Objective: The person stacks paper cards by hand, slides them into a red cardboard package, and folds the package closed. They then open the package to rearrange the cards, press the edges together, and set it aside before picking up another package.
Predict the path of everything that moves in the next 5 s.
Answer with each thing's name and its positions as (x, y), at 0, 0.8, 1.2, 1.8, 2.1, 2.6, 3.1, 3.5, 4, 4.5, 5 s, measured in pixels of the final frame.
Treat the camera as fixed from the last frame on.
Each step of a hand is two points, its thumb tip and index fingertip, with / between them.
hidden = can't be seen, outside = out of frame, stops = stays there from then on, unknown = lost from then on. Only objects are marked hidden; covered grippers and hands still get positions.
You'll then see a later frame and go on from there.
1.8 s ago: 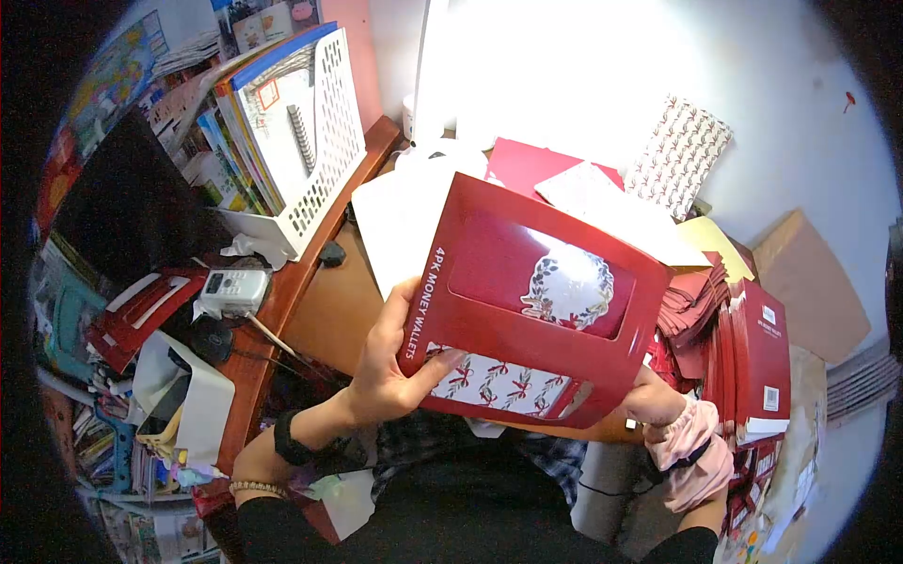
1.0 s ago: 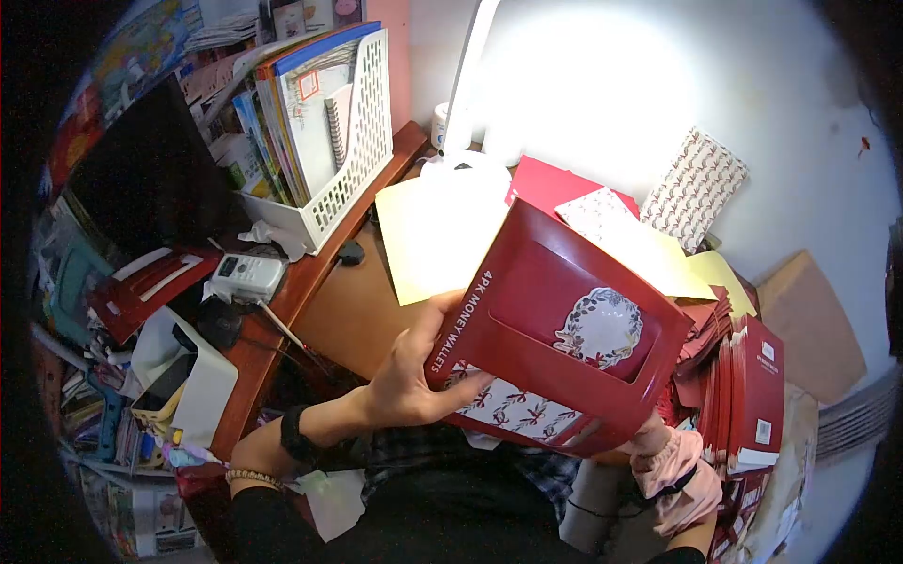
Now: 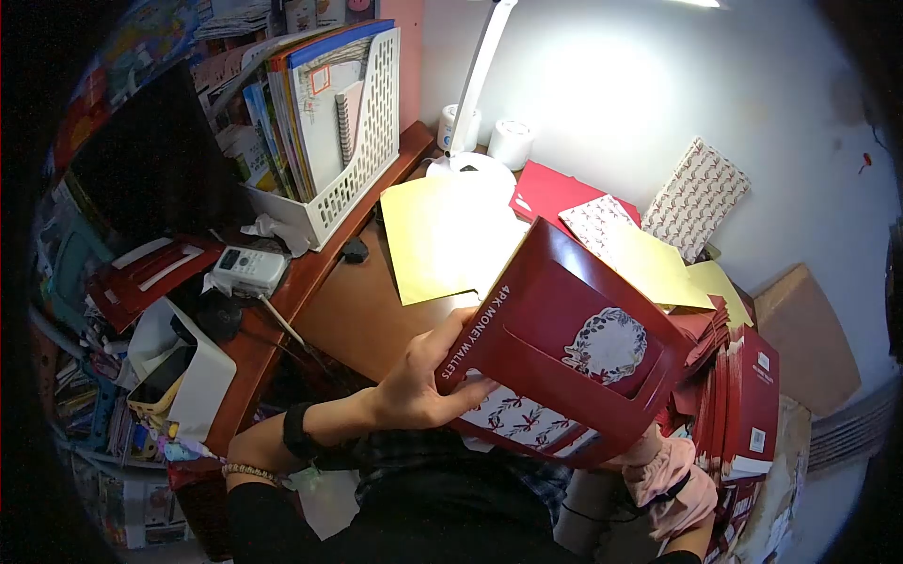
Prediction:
red cardboard money wallet package: (564, 347) (542, 286) (569, 297) (576, 339) (572, 343) (583, 352) (574, 351) (574, 352) (573, 353) (569, 412) (571, 415)
left hand: (491, 389)/(497, 320) (469, 319)/(446, 260) (464, 341)/(448, 266) (502, 343)/(496, 284) (503, 350)/(498, 290) (502, 356)/(499, 293) (497, 357)/(495, 292) (497, 357)/(496, 294) (496, 361)/(492, 293) (482, 392)/(482, 351) (483, 393)/(472, 354)

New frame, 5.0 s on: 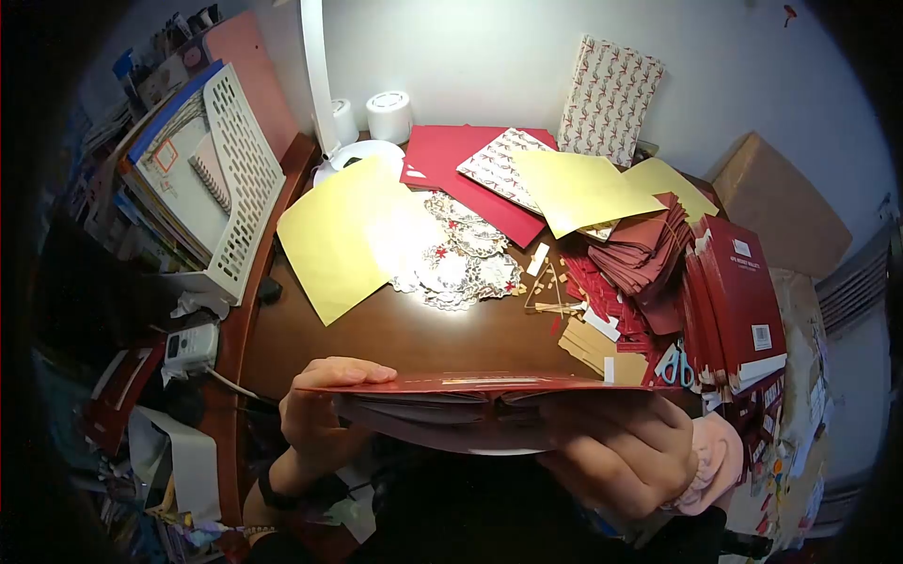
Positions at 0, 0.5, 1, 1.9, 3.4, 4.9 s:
red cardboard money wallet package: (483, 409) (478, 402) (477, 402) (461, 393) (489, 373) (483, 346)
left hand: (388, 406)/(350, 374) (387, 405)/(355, 373) (388, 399)/(359, 366) (392, 407)/(358, 371) (348, 386)/(326, 363) (347, 362)/(326, 352)
right hand: (568, 450)/(560, 428) (582, 438)/(570, 409) (575, 441)/(558, 414) (514, 458)/(485, 416) (610, 383)/(630, 356) (623, 349)/(622, 344)

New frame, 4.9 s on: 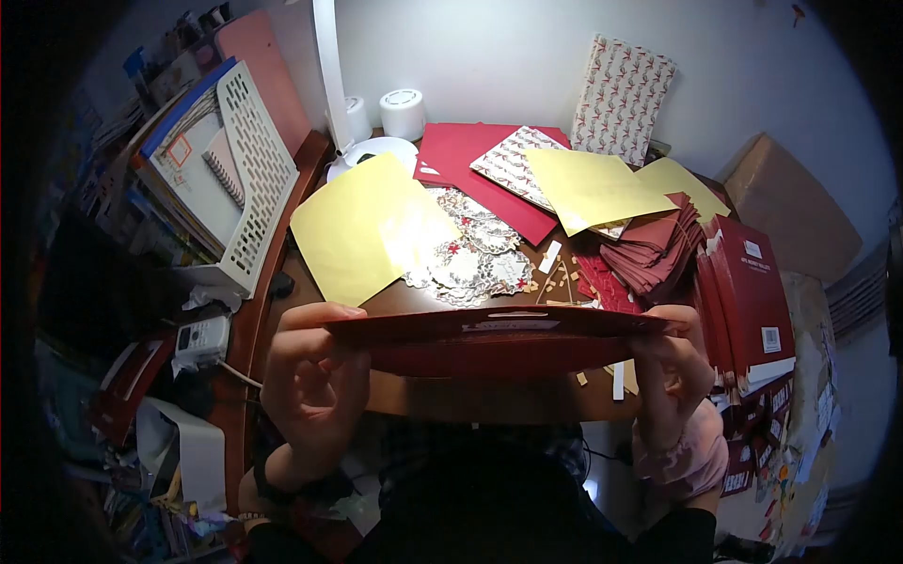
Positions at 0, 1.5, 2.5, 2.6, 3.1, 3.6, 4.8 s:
red cardboard money wallet package: (494, 340) (471, 327) (463, 329) (466, 328) (484, 321) (483, 318) (494, 316)
left hand: (358, 354)/(338, 343) (395, 360)/(393, 326) (403, 372)/(402, 342) (400, 375)/(401, 342) (398, 371)/(393, 339) stops
right hand: (632, 347)/(631, 341) (525, 342)/(508, 325) (500, 362)/(495, 339) (542, 356)/(541, 336) (571, 342)/(565, 329) (549, 330)/(543, 319) (596, 307)/(590, 285)

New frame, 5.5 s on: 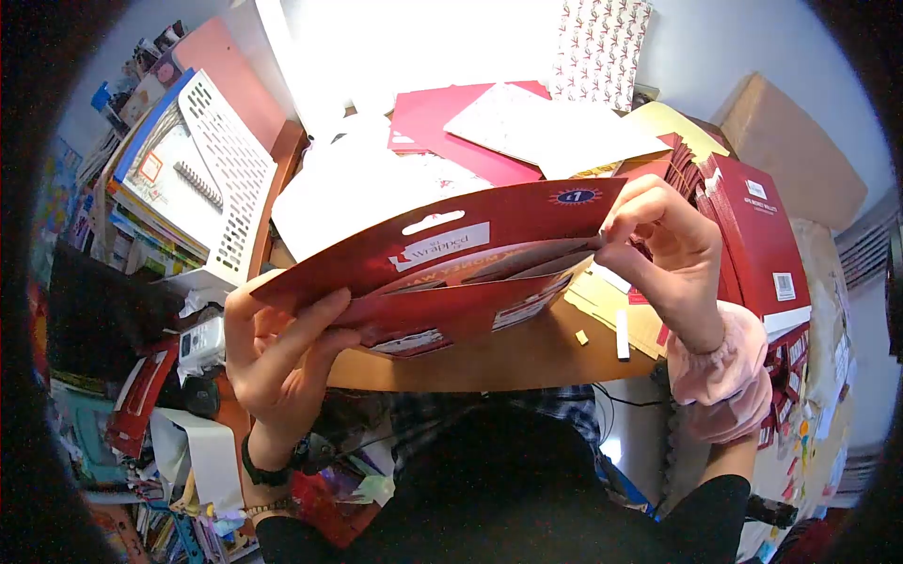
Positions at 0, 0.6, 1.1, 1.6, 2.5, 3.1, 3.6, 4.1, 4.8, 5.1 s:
left hand: (351, 330)/(337, 295) (356, 329)/(334, 289) (340, 313)/(333, 277) (339, 307)/(322, 278) (326, 295)/(328, 281) (337, 264)/(334, 260) (333, 268)/(325, 267) (335, 265)/(328, 264) (341, 255)/(285, 220) (339, 261)/(297, 214)
right hand: (592, 264)/(613, 243) (603, 270)/(607, 242) (590, 260)/(590, 226) (585, 247)/(587, 225) (575, 246)/(581, 243) (573, 247)/(563, 205) (570, 247)/(594, 178) (580, 256)/(580, 237) (567, 269)/(574, 250) (558, 267)/(630, 158)

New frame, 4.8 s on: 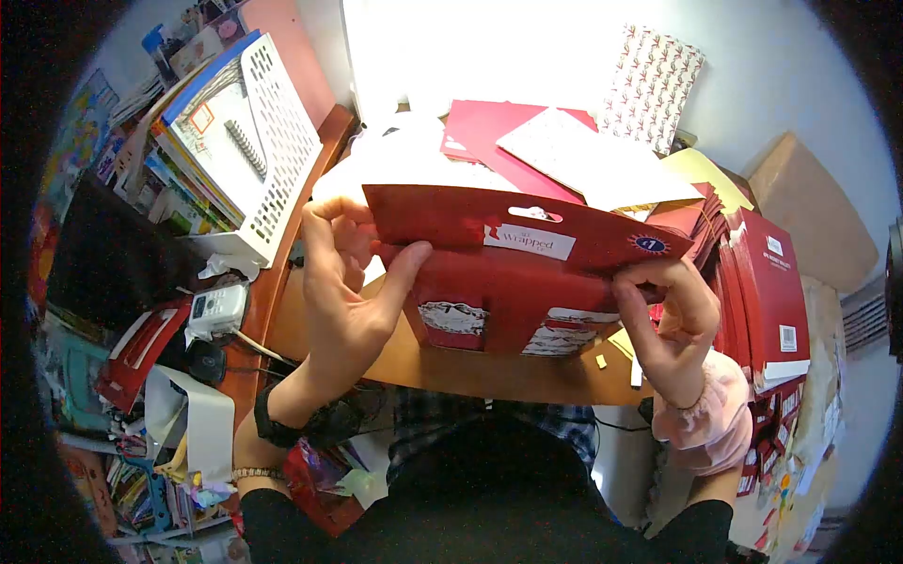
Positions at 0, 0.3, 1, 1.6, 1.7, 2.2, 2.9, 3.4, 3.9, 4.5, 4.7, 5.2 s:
red cardboard money wallet package: (518, 272) (519, 275) (520, 281) (523, 283) (524, 283) (524, 287) (526, 287) (526, 289) stops
left hand: (416, 246)/(367, 200) (414, 251)/(376, 197) (412, 254)/(397, 208) (415, 259)/(401, 195) (416, 255)/(400, 191) (410, 260)/(389, 209) (410, 265)/(389, 212) (412, 269)/(390, 215) (427, 277)/(412, 217) (432, 272)/(410, 219) (434, 278)/(413, 221) (441, 277)/(424, 227)
right hand: (616, 294)/(625, 278) (614, 291)/(688, 209) (646, 305)/(618, 271) (656, 297)/(635, 284) (651, 299)/(639, 293) (650, 297)/(633, 277) (648, 293)/(620, 262) (629, 291)/(605, 259) (607, 290)/(596, 255) (593, 295)/(585, 266) (591, 296)/(583, 266) (610, 295)/(595, 260)

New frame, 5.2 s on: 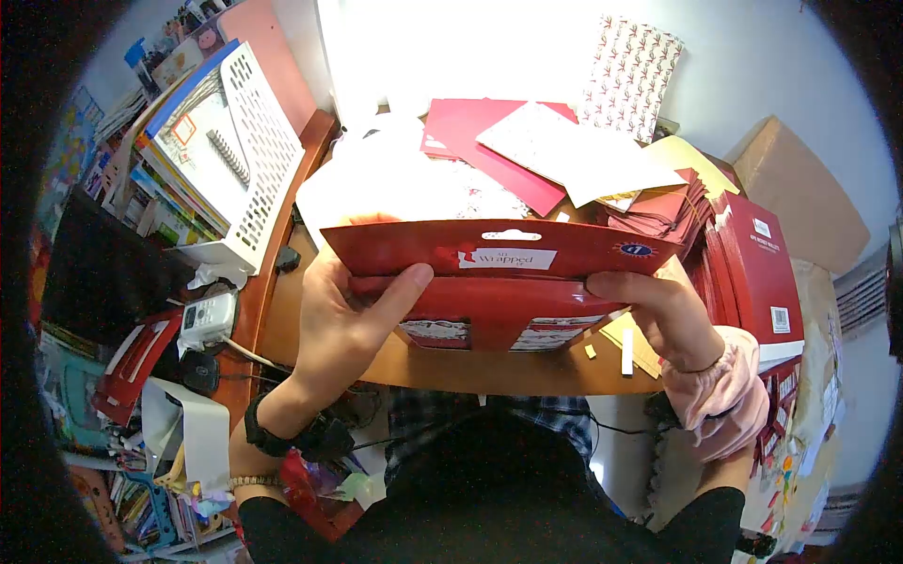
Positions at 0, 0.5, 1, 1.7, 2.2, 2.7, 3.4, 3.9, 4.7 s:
red cardboard money wallet package: (501, 285) (499, 282) (498, 278) (495, 279) (484, 276) (478, 275) (478, 274) (478, 280) (468, 270)
left hand: (418, 272)/(400, 223) (416, 272)/(401, 226) (416, 270)/(402, 225) (415, 273)/(396, 224) (420, 284)/(400, 226) (419, 283)/(407, 232) (423, 283)/(427, 241) (428, 285)/(429, 242) (411, 314)/(415, 258)
right hand: (589, 282)/(573, 247) (629, 306)/(667, 286) (592, 313)/(599, 269) (575, 334)/(566, 321) (543, 339)/(496, 278) (522, 325)/(496, 278) (510, 320)/(492, 276) (521, 329)/(492, 278) (469, 343)/(421, 282)

